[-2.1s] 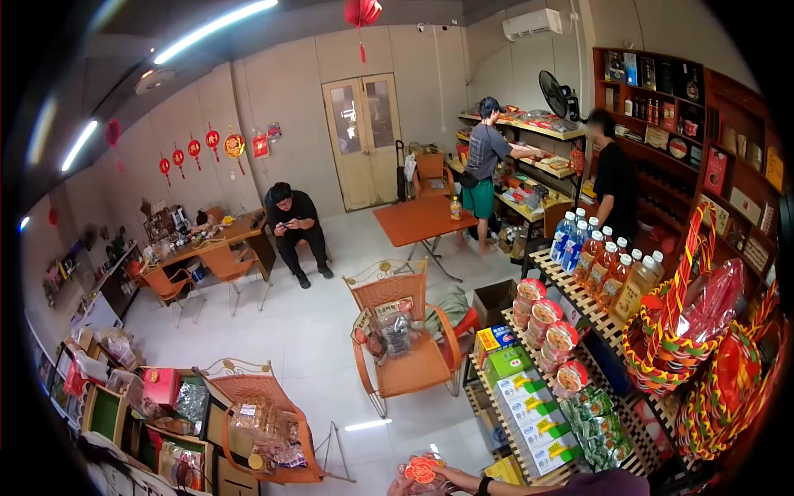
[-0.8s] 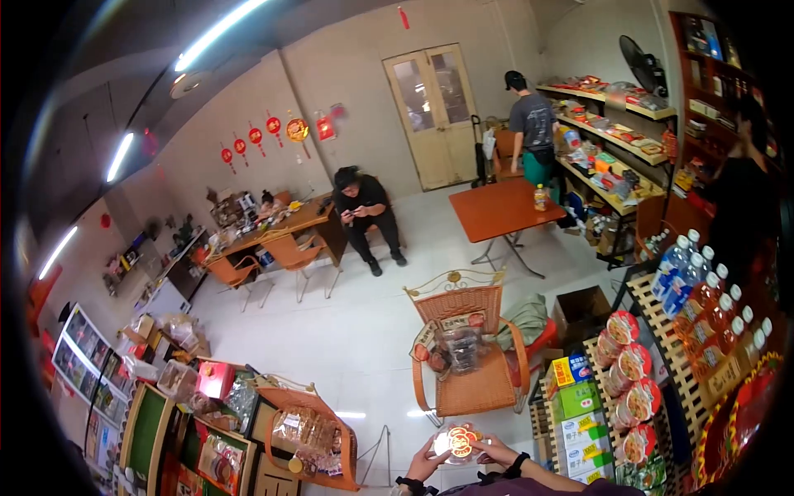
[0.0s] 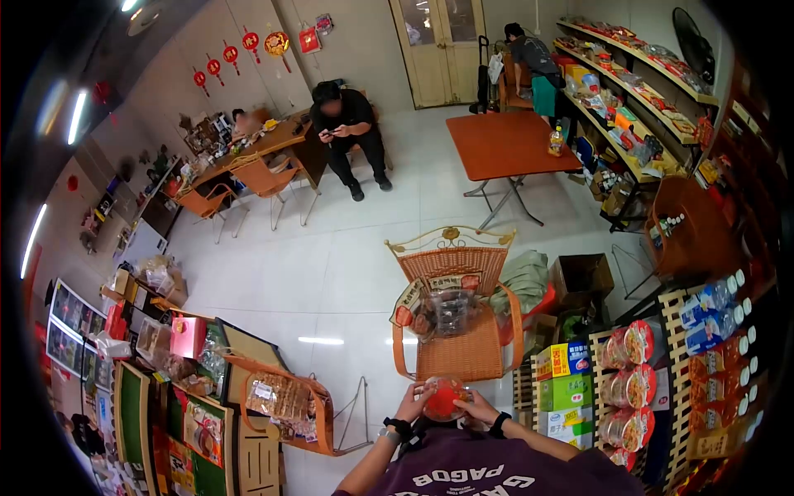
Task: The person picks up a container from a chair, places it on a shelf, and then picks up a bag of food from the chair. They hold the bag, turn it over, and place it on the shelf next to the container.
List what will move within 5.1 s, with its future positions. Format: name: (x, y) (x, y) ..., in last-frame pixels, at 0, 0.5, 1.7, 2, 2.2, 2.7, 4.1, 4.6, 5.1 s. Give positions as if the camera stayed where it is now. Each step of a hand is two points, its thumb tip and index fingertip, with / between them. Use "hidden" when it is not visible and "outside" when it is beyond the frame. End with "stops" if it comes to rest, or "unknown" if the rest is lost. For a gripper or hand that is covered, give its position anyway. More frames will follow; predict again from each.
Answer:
round clear plastic container with red label: (443, 399) (440, 379) (446, 350) (446, 350) (446, 350) (446, 350) hidden hidden hidden
left hand: (432, 388)/(425, 383) (429, 368)/(425, 366) (439, 360)/(437, 358) (418, 359)/(412, 361) (420, 361)/(417, 360) (437, 376)/(436, 373) unknown
right hand: (455, 399)/(464, 390) (445, 369)/(450, 370) (464, 361)/(473, 351) (492, 393)/(497, 385) (495, 396)/(500, 391) (481, 467)/(478, 468) unknown

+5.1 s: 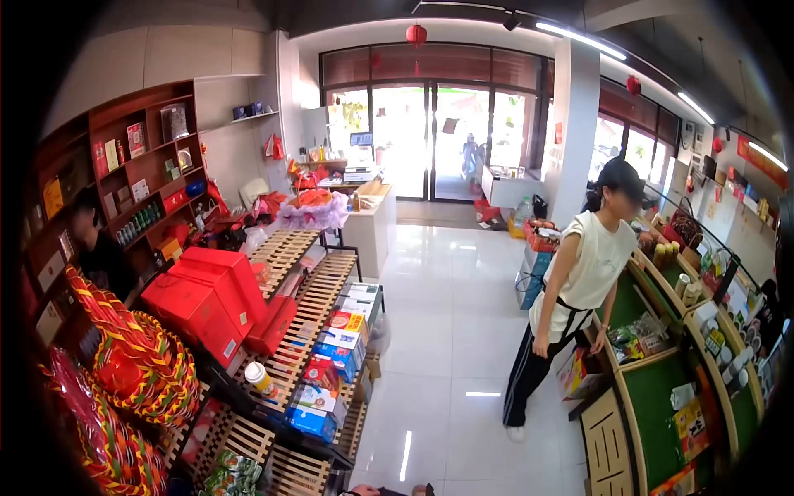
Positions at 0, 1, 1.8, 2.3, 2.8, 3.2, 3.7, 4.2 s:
left hand: (377, 486)/(374, 487) (327, 312)/(320, 299) (413, 195)/(393, 171) (395, 231)/(394, 231) (321, 273)/(317, 275) (270, 272)/(259, 277) (262, 263)/(254, 270) (273, 259)/(258, 268)
right hand: (464, 494)/(462, 495) (428, 414)/(428, 418) (430, 335)/(429, 339) (452, 340)/(453, 345) (403, 320)/(404, 323) (392, 318)/(393, 321) (378, 307)/(379, 311) (375, 297)/(378, 301)

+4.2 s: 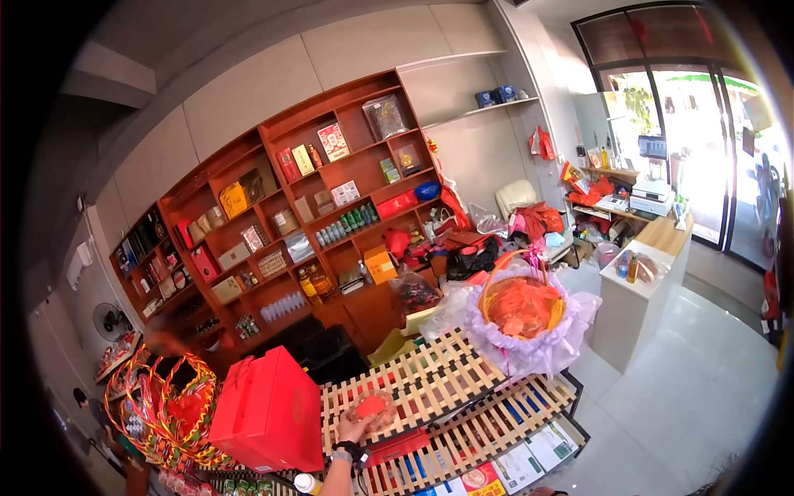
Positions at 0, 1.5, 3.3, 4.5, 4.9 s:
round clear plastic container with red label: (372, 410) (486, 495) outside outside outside
left hand: (373, 413)/(356, 408) outside/(457, 494) outside outside outside
right hand: (525, 495)/outside (489, 465)/(472, 480) outside outside outside

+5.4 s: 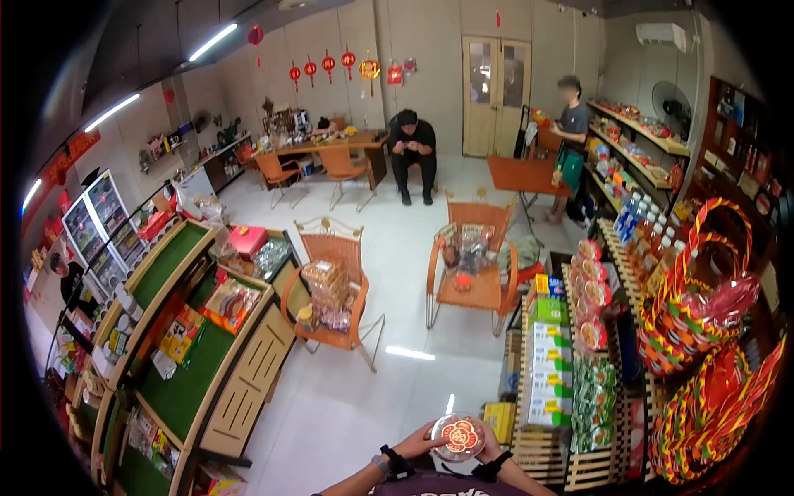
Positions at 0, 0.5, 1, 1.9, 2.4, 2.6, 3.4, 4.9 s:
round clear plastic container with red label: (458, 438) (423, 399) (431, 369) (474, 288) (471, 255) (464, 238) (457, 247) (462, 275)
left hand: (450, 438)/(447, 422) (412, 396)/(410, 389) (423, 361)/(421, 360) (466, 290)/(455, 288) (463, 252)/(456, 253) (457, 237)/(451, 238) (450, 246)/(446, 250) (461, 276)/(454, 273)
right hand: (478, 418)/(463, 419) (442, 383)/(426, 384) (455, 355)/(444, 363) (486, 274)/(482, 280) (486, 248)/(481, 251) (476, 232)/(470, 235) (462, 239)/(464, 248) (465, 277)/(470, 281)

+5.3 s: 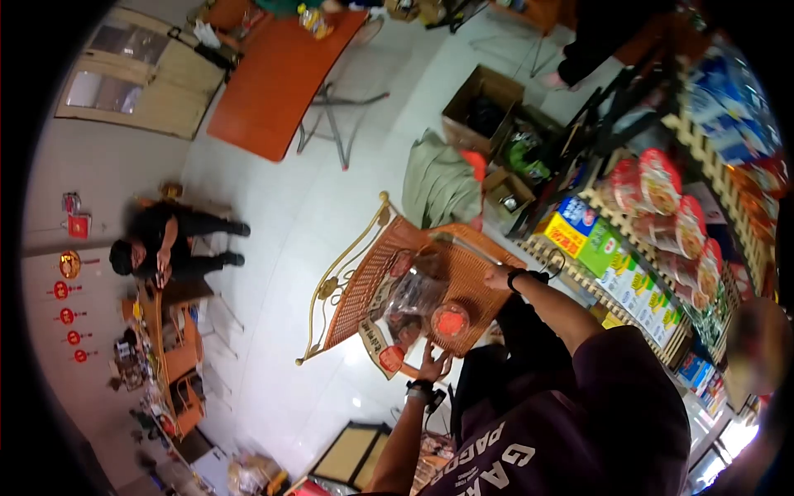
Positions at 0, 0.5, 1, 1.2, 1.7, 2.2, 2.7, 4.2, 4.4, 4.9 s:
left hand: (449, 351)/(430, 334) (468, 404)/(468, 401) (489, 377)/(487, 376) (541, 363)/(539, 359) (621, 406)/(618, 401) (642, 404)/(639, 397) (660, 424)/(658, 419) (572, 408)/(570, 403) (670, 410)/(667, 408) unknown
right hand: (484, 282)/(487, 281) (576, 393)/(573, 393) (576, 429)/(574, 425) (588, 432)/(586, 427) (608, 441)/(605, 437) (603, 448)/(600, 443) (611, 442)/(609, 438) (643, 419)/(642, 415) (633, 431)/(631, 428) (602, 453)/(599, 449)

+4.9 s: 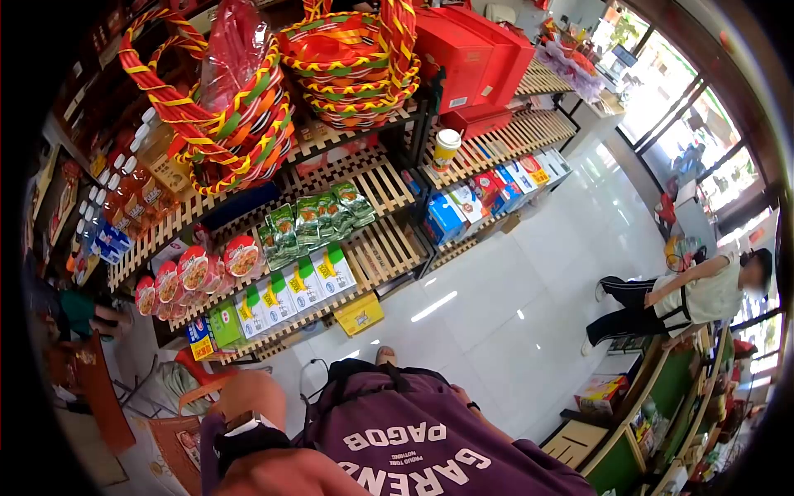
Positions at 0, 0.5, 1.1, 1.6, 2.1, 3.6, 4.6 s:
right hand: (445, 386)/(443, 386) (437, 380)/(437, 376) (426, 378)/(424, 372) (397, 378)/(396, 373) (372, 414)/(372, 409) (305, 419)/(303, 416) (309, 418)/(311, 416)

